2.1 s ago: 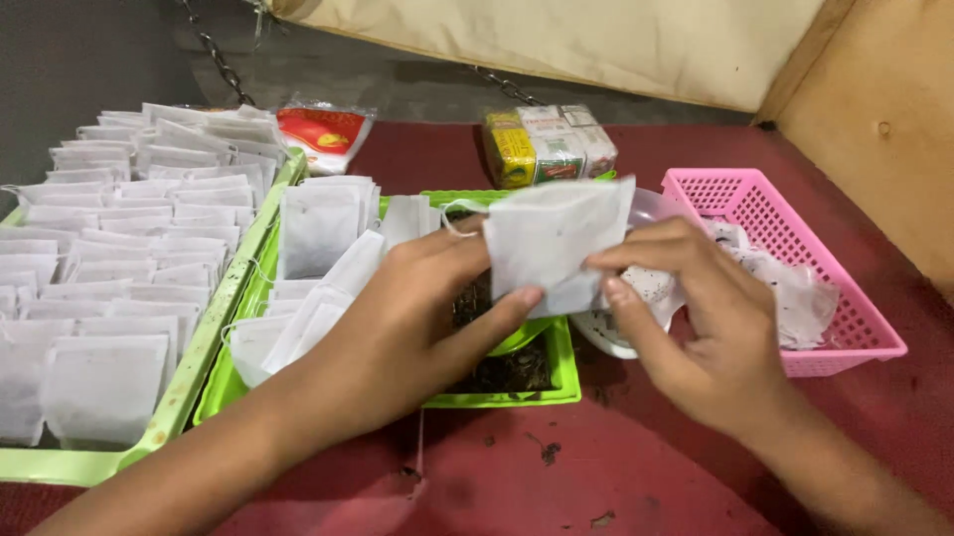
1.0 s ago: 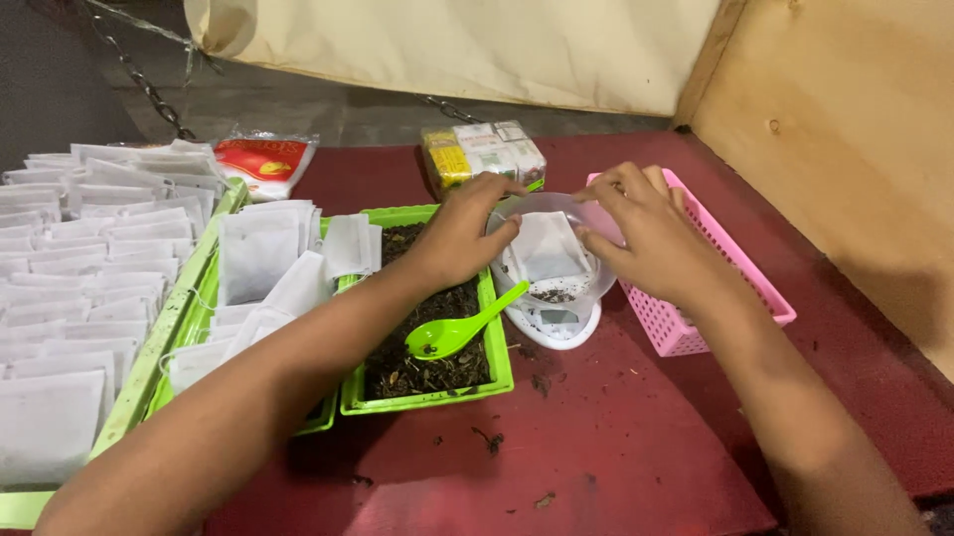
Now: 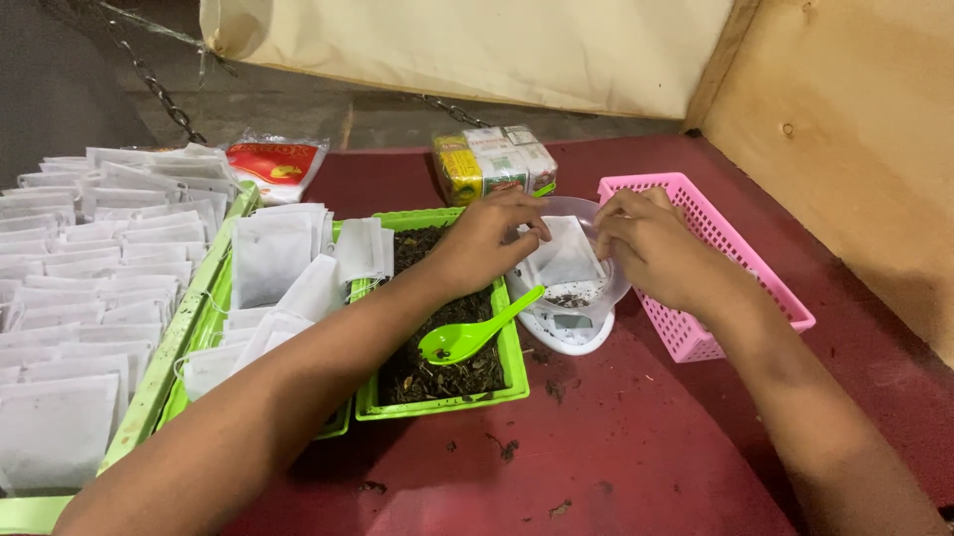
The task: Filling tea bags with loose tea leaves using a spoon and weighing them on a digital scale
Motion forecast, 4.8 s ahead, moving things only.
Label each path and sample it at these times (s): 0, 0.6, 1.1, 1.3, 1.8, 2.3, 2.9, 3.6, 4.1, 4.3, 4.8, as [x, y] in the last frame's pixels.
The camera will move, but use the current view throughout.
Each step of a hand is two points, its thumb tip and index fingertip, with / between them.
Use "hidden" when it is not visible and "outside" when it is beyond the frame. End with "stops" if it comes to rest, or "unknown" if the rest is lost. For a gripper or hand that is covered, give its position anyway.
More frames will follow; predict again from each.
left hand: [539, 235]/[543, 239] [539, 233]/[548, 229] [541, 234]/[549, 224] [541, 231]/[547, 227] [544, 230]/[546, 234] [546, 228]/[548, 242] [547, 227]/[547, 251] [547, 226]/[547, 253] stops
right hand: [614, 243]/[605, 256] [625, 247]/[609, 268] [616, 263]/[576, 293] [620, 252]/[588, 285] [627, 252]/[617, 281] [636, 242]/[615, 268] [632, 243]/[610, 268] [628, 248]/[611, 276] [616, 236]/[597, 247] [616, 234]/[587, 252] [611, 237]/[582, 260]

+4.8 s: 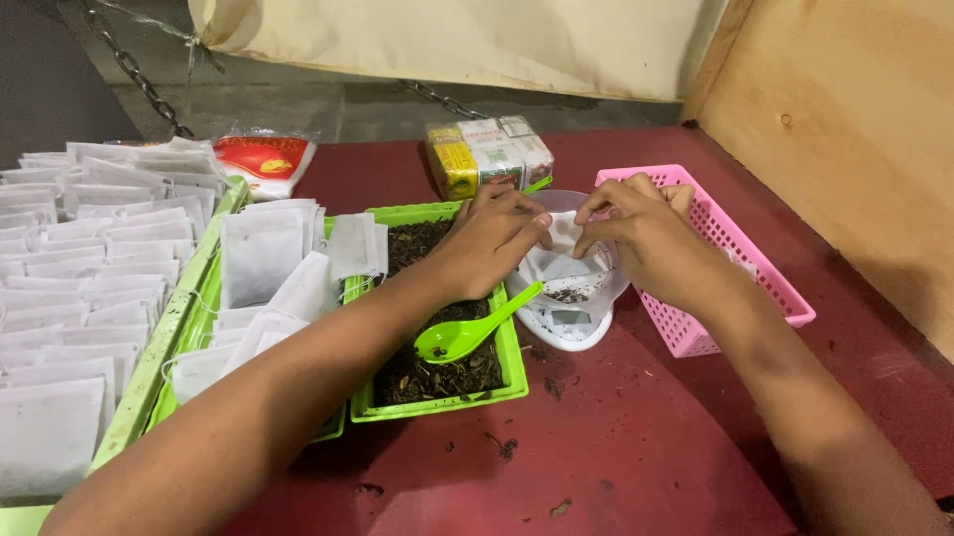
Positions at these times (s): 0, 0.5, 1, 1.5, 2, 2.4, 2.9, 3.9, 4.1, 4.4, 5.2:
right hand: [608, 229]/[578, 253] [606, 241]/[586, 254] [604, 245]/[587, 247] [604, 240]/[579, 242] [608, 248]/[580, 249] [612, 251]/[585, 249] [601, 248]/[577, 244] [581, 242]/[557, 229] [582, 242]/[560, 227] stops

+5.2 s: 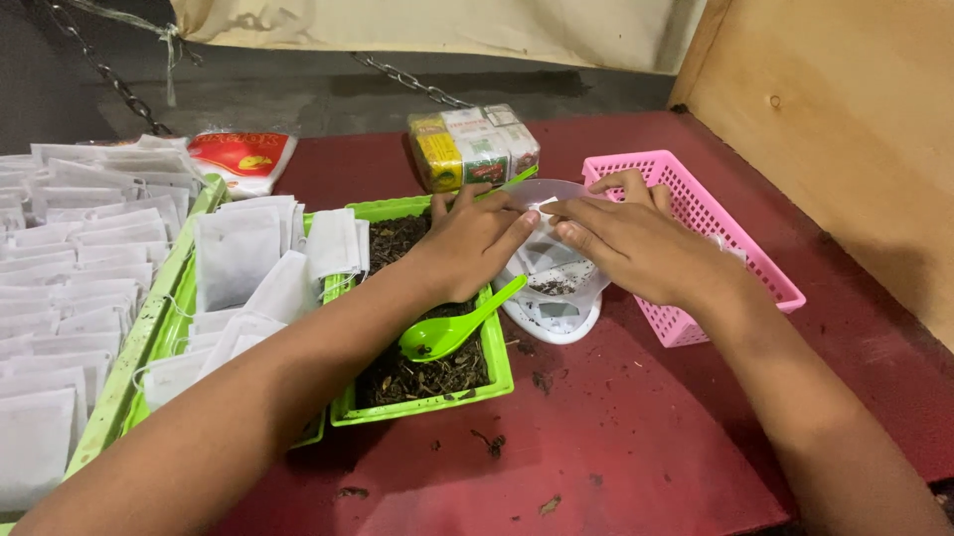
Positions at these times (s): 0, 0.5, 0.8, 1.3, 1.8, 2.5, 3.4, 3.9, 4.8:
white filled tea bag: [550, 243] [552, 244] [551, 242] [550, 241] [551, 239] [552, 240] [552, 231] [579, 180] [452, 227]
left hand: [533, 219]/[519, 243] [534, 219]/[528, 247] [532, 219]/[528, 236] [532, 221]/[529, 233] [535, 221]/[530, 234] [533, 221]/[531, 234] [540, 231]/[536, 214] [537, 231]/[526, 191] [444, 232]/[425, 134]
right hand: [560, 227]/[547, 223] [557, 239]/[548, 230] [560, 233]/[556, 238] [559, 235]/[554, 228] [562, 227]/[555, 216] [570, 222]/[552, 203] [571, 220]/[570, 224] [616, 181]/[601, 175] [499, 266]/[469, 239]

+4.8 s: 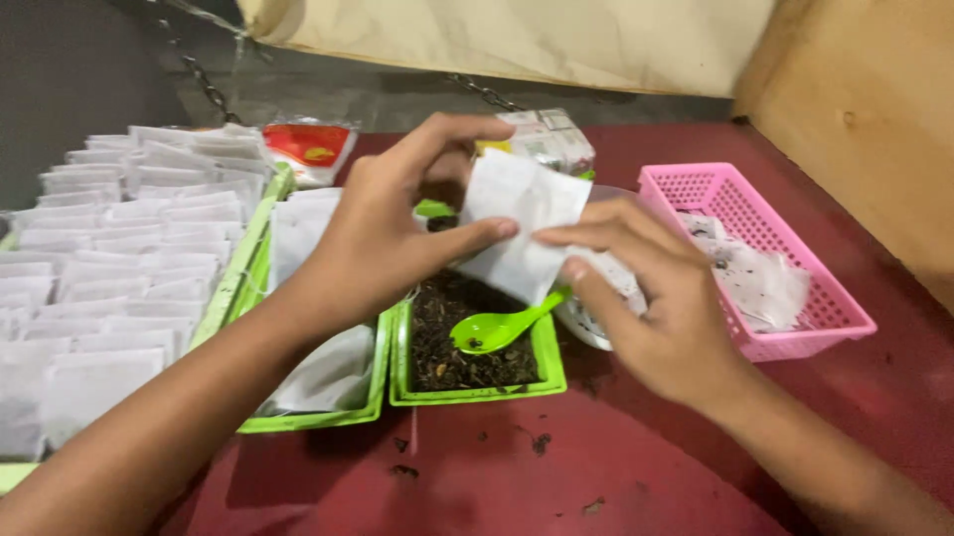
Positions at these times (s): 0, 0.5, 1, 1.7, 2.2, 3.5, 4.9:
white filled tea bag: [520, 225] [290, 226] [288, 253] [298, 258] stops
white drawstring tea bag: hidden hidden hidden hidden hidden [779, 221] [495, 256]
left hand: [518, 229]/[509, 134] [268, 225]/[250, 187] [237, 241]/[245, 195] [284, 307]/[288, 281] [463, 296]/[457, 243] [722, 225]/[732, 225] [453, 252]/[448, 250]
right hand: [568, 264]/[540, 237] [323, 249]/[317, 226] [304, 251]/[312, 265] [314, 252]/[328, 250] [735, 222]/[725, 213] [817, 204]/[797, 180] [542, 254]/[551, 207]

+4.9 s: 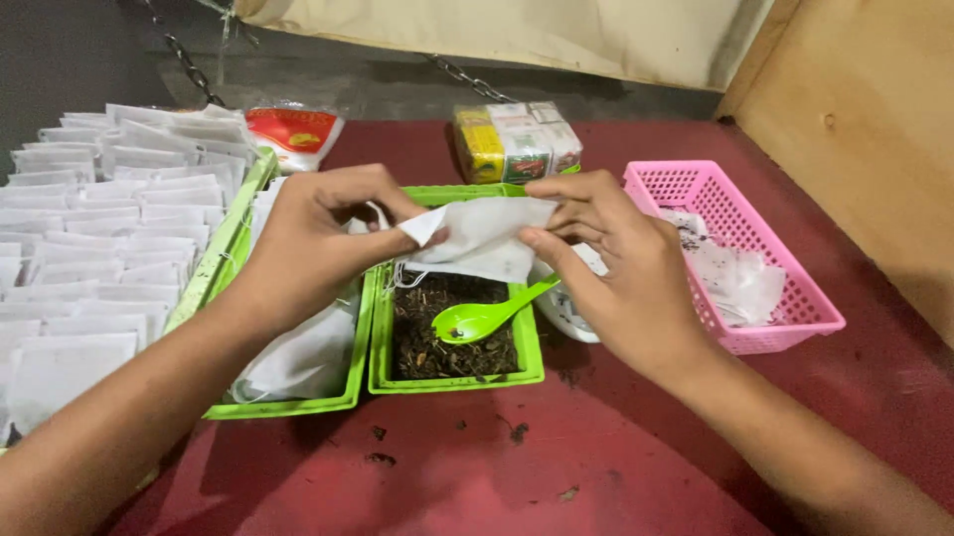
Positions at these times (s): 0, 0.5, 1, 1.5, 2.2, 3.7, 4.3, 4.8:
white drawstring tea bag: [477, 240] [429, 261] [411, 275] [420, 285] [426, 275] [397, 274] [385, 260] [390, 267]
green plastic spoon: [492, 314] [492, 314] [492, 314] [492, 314] [492, 314] [477, 251] [462, 275] [459, 308]
left hand: [436, 235]/[430, 233] [410, 278]/[393, 260] [429, 297]/[411, 259] [433, 321]/[451, 227] [393, 321]/[416, 217] [415, 319]/[407, 208] [402, 301]/[386, 197] [411, 317]/[391, 201]
right hand: [523, 239]/[532, 193] [451, 294]/[416, 295] [463, 277]/[465, 274] [463, 287]/[442, 270] [471, 290]/[452, 272] [473, 258]/[516, 266] [486, 258]/[468, 257] [473, 278]/[459, 280]

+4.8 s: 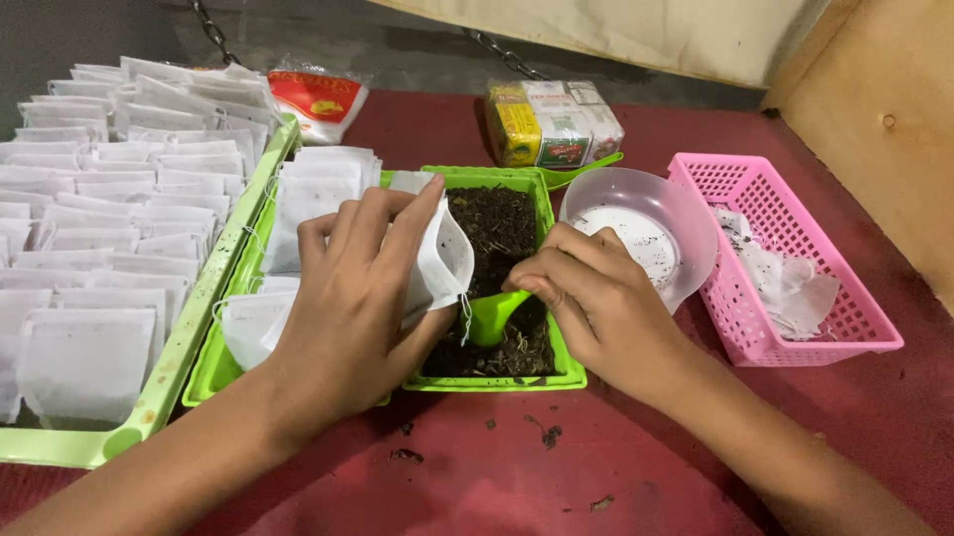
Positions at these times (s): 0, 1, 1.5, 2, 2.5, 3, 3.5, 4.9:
white drawstring tea bag: [434, 259] [440, 266] [441, 270] [444, 271] [446, 274] stops
green plastic spoon: [502, 307] [525, 255] [519, 262] [524, 278] [503, 285] [519, 282] [523, 246] [521, 238]
left hand: [451, 314]/[441, 187] [454, 314]/[453, 203] [452, 321]/[458, 203] [456, 319]/[462, 202] [457, 323]/[464, 204] [455, 324]/[463, 206] [456, 324]/[462, 208] [453, 328]/[461, 218]
right hand: [525, 276]/[508, 277] [562, 267]/[562, 291] [556, 252]/[525, 264] [519, 296]/[506, 282] [520, 311]/[500, 288] [541, 291]/[527, 276] [553, 258]/[553, 251] [535, 258]/[556, 273]

